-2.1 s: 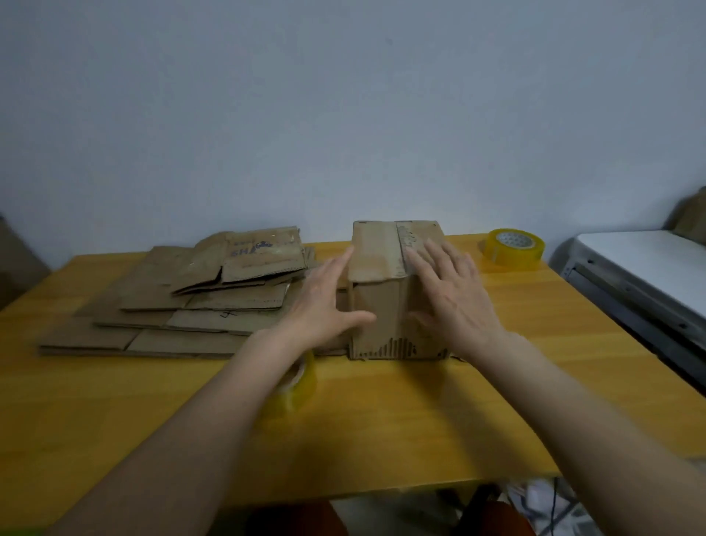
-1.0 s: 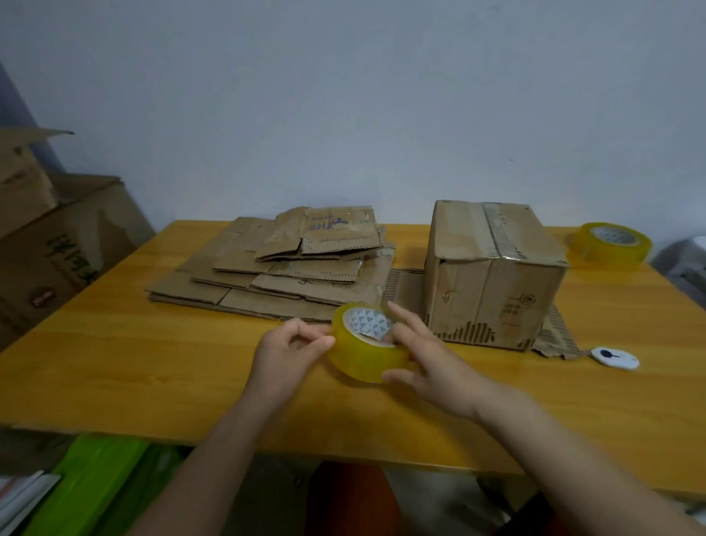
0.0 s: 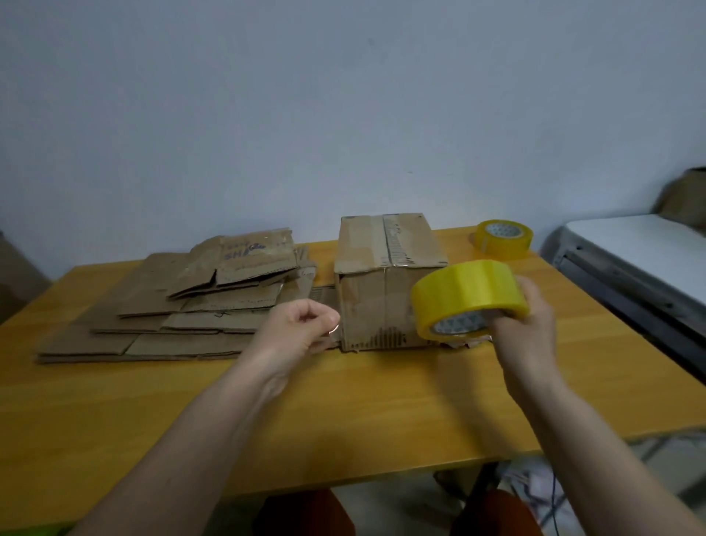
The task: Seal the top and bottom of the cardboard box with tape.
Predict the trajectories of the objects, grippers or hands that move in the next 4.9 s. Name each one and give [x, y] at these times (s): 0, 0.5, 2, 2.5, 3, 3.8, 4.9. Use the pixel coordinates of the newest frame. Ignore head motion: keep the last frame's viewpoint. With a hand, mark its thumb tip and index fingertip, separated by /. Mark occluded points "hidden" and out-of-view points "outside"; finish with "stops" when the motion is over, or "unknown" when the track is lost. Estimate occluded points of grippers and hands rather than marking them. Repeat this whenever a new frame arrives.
small cardboard box: [386, 281] [386, 281] [385, 265] [379, 257] [403, 258] [410, 258] [422, 260]
yellowish packing tape roll: [469, 300] [500, 306] [472, 292] [442, 299] [440, 327] [432, 324] [419, 334]
small white box cutter: [506, 335] [506, 335] [506, 335] [506, 335] [504, 325] [502, 309] [422, 244]
left hand: [337, 317]/[338, 322] [328, 297]/[328, 304] [358, 282]/[356, 244] [403, 252]/[388, 242] [426, 260]/[398, 250] [423, 283]/[399, 243] [416, 286]/[395, 290]
right hand: [482, 307]/[486, 276] [528, 302]/[514, 271] [488, 277]/[479, 260] [447, 274]/[443, 261] [435, 295]/[435, 283] [490, 313]/[495, 319] [411, 250]/[422, 251]

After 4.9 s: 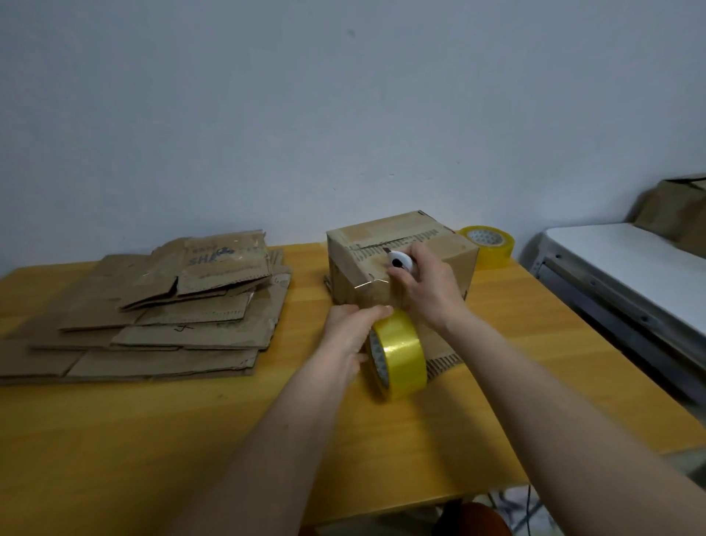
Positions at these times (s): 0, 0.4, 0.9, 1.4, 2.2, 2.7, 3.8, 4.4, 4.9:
yellowish packing tape roll: [396, 355] [402, 355] [394, 356] [395, 359] [377, 378] [377, 397] [374, 394] [372, 394] [380, 393]
small white box cutter: [400, 261] [407, 255] [390, 298] [424, 280] [435, 348] hidden [462, 380] stops
left hand: [394, 305]/[372, 307] [389, 309]/[385, 311] [383, 313]/[381, 309] [388, 310]/[382, 312] [372, 335]/[361, 333] [369, 348]/[370, 348] [345, 343]/[350, 331] [356, 349]/[353, 346] [368, 344]/[369, 343]
right hand: [389, 265]/[401, 267] [398, 258]/[403, 252] [387, 295]/[388, 289] [419, 285]/[419, 279] [428, 349]/[438, 343] [380, 353]/[384, 348] [368, 342]/[372, 343] [368, 338]/[378, 313] [363, 376]/[376, 349]

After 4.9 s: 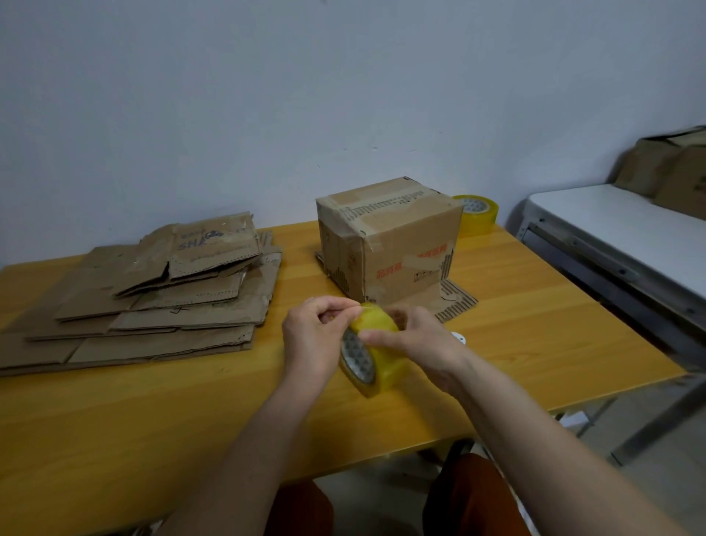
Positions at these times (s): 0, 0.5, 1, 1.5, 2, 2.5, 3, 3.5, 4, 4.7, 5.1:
small cardboard box: [387, 246] [387, 246] [383, 252] [347, 262] [344, 259] [340, 258] [339, 257] [339, 258] [344, 253] [317, 252] [320, 281]
yellowish packing tape roll: [372, 349] [519, 321] stops
left hand: [358, 307]/[358, 305] [333, 245]/[333, 232] [338, 195]/[331, 211] [329, 216]/[338, 212] [345, 270]/[342, 228] [323, 312]/[311, 243] [270, 271]/[302, 244] [273, 275]/[302, 250] [318, 262]/[307, 252] [351, 232]/[327, 215] [305, 273]/[324, 241]
right hand: [355, 336]/[366, 312] [490, 340]/[500, 313] [388, 225]/[394, 211] [363, 196]/[360, 212] [356, 255]/[360, 224] [315, 265]/[317, 225] [289, 280]/[308, 229] [291, 271]/[304, 230] [382, 246]/[375, 220] [352, 257]/[346, 248] [385, 226]/[379, 242]

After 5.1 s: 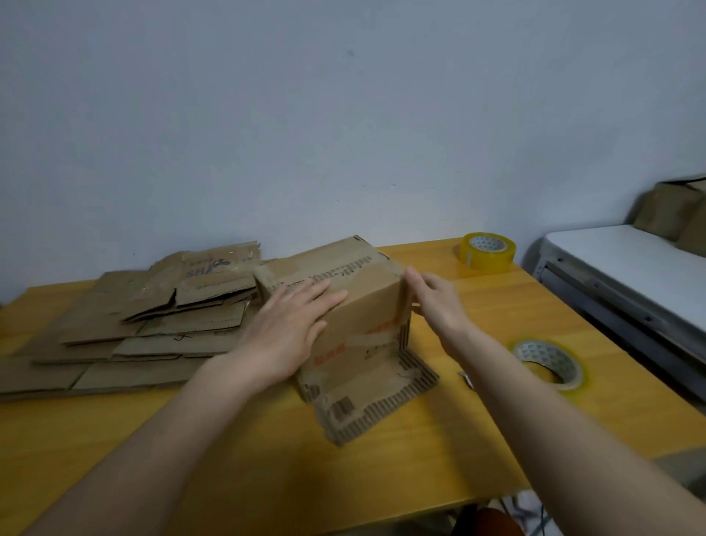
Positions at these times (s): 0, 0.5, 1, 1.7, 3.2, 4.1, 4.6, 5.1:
small cardboard box: [340, 320] [374, 330] [379, 307] [369, 299] [374, 297] [374, 297] [363, 289] [415, 292]
yellowish packing tape roll: [546, 371] [546, 371] [546, 371] [504, 334] [505, 320] [463, 305] [418, 339] [384, 362]
left hand: [326, 314]/[346, 282] [417, 346]/[398, 294] [374, 319]/[382, 267] [435, 327]/[427, 275] [296, 311]/[301, 319] [327, 320]/[326, 319] [356, 265]/[338, 298] [385, 293]/[370, 264]
right hand: [407, 268]/[399, 282] [444, 276]/[447, 278] [456, 310]/[453, 307] [493, 373]/[496, 354] [540, 319]/[528, 275] [485, 296]/[478, 267] [421, 341]/[426, 313] [377, 350]/[388, 320]

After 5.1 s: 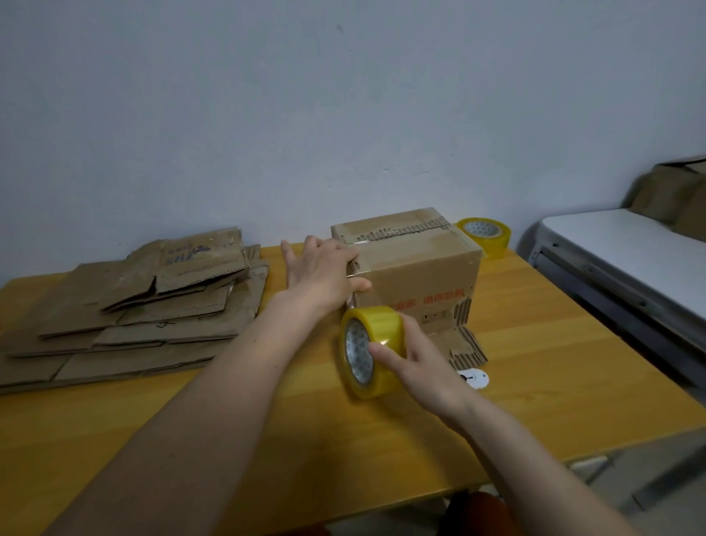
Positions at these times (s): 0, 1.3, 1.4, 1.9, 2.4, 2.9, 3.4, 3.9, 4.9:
yellowish packing tape roll: [372, 351] [372, 363] [377, 363] [373, 366] [375, 379] [421, 390] [424, 397] [424, 396] [411, 401]
small white box cutter: [473, 379] [369, 292] [368, 293] [415, 287] [468, 337] [538, 363] stops
left hand: [374, 280]/[359, 251] [377, 308]/[357, 307] [378, 307]/[360, 307] [377, 311]/[369, 309] [375, 322]/[372, 322] [415, 329]/[414, 332] [401, 336]/[403, 322] [410, 355]/[402, 327] [398, 345]/[397, 343]
right hand: [365, 340]/[376, 309] [374, 296]/[364, 283] [369, 297]/[365, 285] [419, 290]/[412, 282] [455, 331]/[465, 322] [455, 331]/[459, 323] [411, 318]/[422, 337] [412, 322]/[432, 334] [442, 303]/[440, 281]

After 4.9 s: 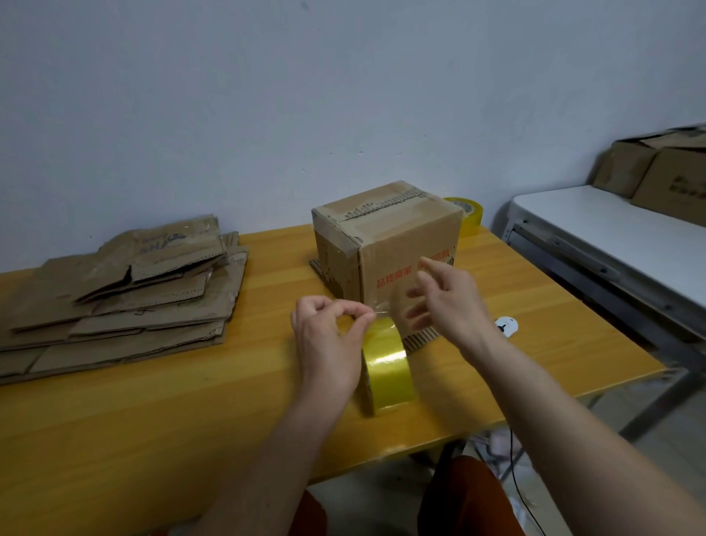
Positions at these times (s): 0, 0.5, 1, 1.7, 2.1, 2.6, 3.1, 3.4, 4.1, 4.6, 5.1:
small cardboard box: [386, 250] [386, 250] [386, 250] [394, 256] [389, 261] [323, 285] [326, 286] [338, 284] stops
yellowish packing tape roll: [386, 364] [388, 368] [390, 363] [510, 265] [501, 282] stops
left hand: [373, 313]/[371, 311] [371, 317]/[360, 299] [360, 320]/[364, 313] [338, 224]/[348, 216] [356, 211]/[351, 217] [303, 240]/[302, 250] [275, 253]/[307, 253] [288, 258]/[317, 256] [277, 277]/[299, 258] [277, 281]/[297, 261] [283, 278]/[301, 264]
right hand: [413, 271]/[411, 252] [372, 311]/[372, 319] [380, 330]/[385, 292] [513, 278]/[495, 244] [464, 266]/[468, 238] [384, 224]/[366, 248] [332, 287]/[331, 247] [306, 284]/[317, 240] [295, 290]/[302, 247] [288, 295]/[301, 259] [301, 304]/[310, 263]

